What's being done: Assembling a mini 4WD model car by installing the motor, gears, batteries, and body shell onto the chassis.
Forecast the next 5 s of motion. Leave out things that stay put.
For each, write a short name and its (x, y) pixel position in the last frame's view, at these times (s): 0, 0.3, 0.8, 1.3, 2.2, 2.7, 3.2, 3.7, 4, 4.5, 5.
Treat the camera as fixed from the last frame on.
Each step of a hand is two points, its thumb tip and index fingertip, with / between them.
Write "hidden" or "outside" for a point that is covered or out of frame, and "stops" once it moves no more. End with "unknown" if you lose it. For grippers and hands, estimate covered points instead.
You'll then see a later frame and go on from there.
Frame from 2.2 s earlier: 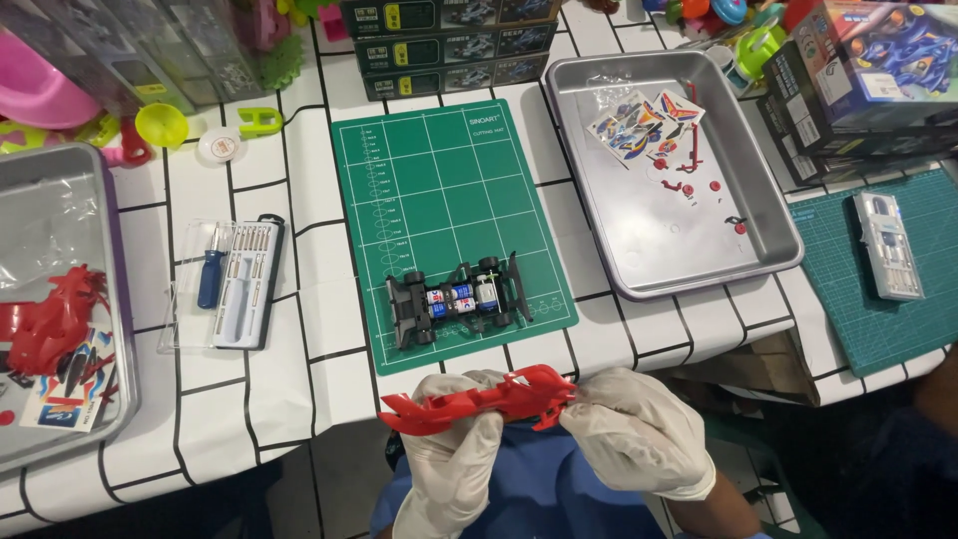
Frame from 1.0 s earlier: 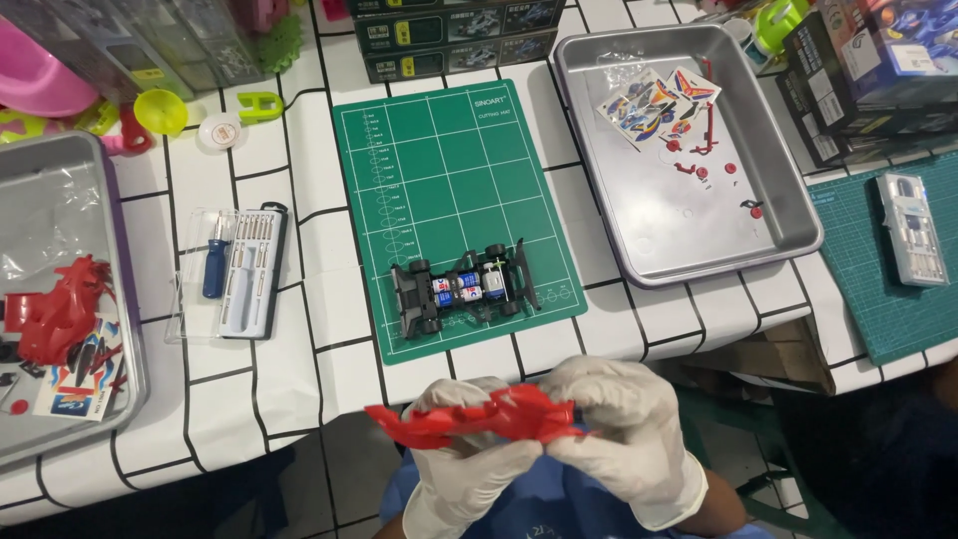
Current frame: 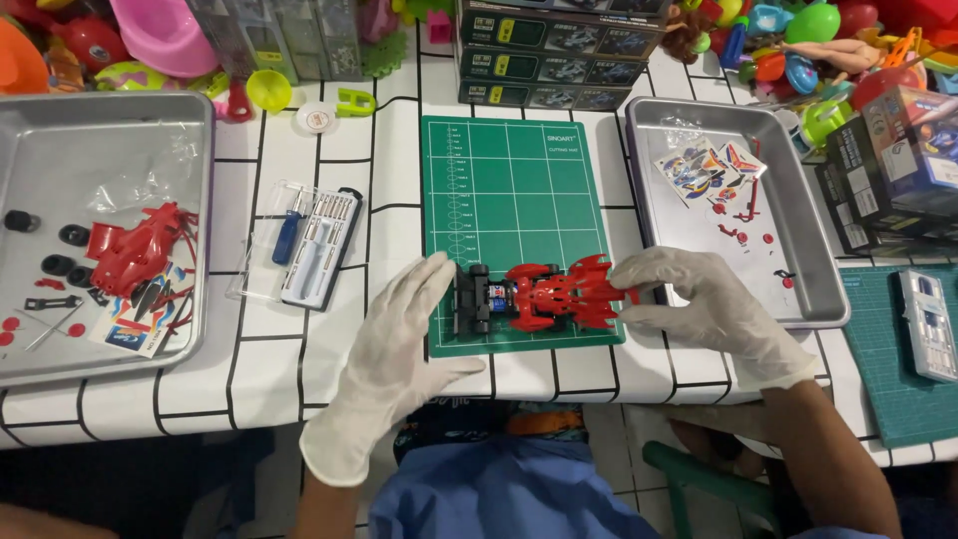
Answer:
red car body shell: (569, 295) (529, 292) (509, 293) stops
left hand: (486, 371)/(453, 267) (484, 351)/(454, 252) (476, 362)/(458, 262) (478, 361)/(459, 260) (481, 360)/(458, 260) stops
right hand: (621, 323)/(616, 287) (579, 310)/(573, 275) (558, 311)/(549, 283) (560, 294)/(560, 285) (534, 301)/(531, 266) (522, 305)/(516, 272) (520, 305)/(513, 278) (525, 306)/(518, 280) (524, 303)/(513, 280) stops

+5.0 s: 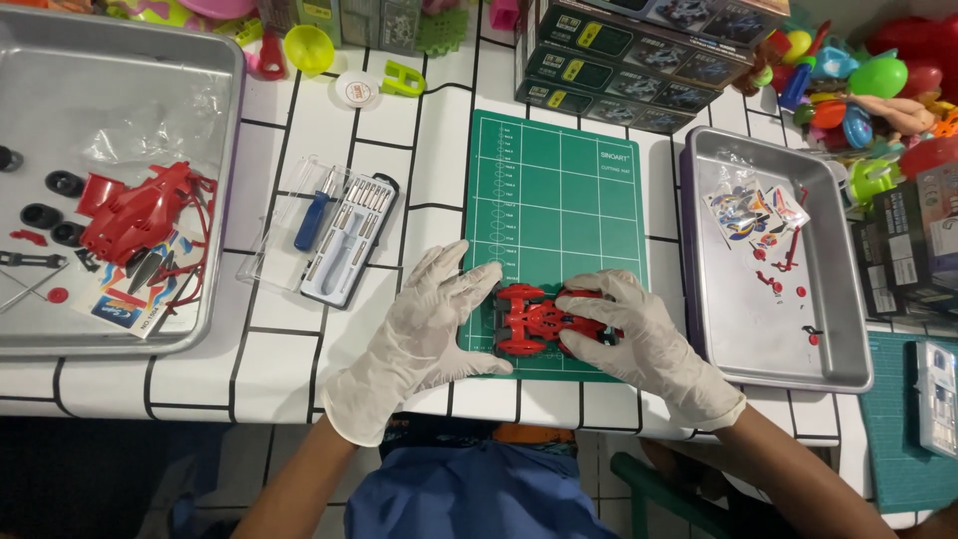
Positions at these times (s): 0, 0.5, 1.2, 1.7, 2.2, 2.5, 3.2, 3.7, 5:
red car body shell: (551, 319) (551, 317) (553, 303) (552, 310) (551, 303) (553, 302) (572, 301) (573, 308) (611, 325)
black car chassis with batteries: (546, 322) (548, 320) (549, 306) (548, 311) (548, 306) (550, 306) (582, 309) (586, 314) (632, 328)
left hand: (516, 379)/(500, 271) (516, 369)/(499, 269) (513, 309)/(518, 330) (495, 321)/(502, 324) (493, 307)/(497, 319) (496, 297)/(479, 312) (570, 337)/(592, 271) (557, 344)/(583, 278) (634, 368)/(641, 266)
right hand: (563, 338)/(557, 306) (557, 334)/(542, 302) (553, 321)/(543, 289) (555, 324)/(545, 295) (547, 337)/(550, 273) (590, 347)/(594, 280) (606, 348)/(633, 271) (605, 345)/(627, 283) (800, 330)/(799, 332)

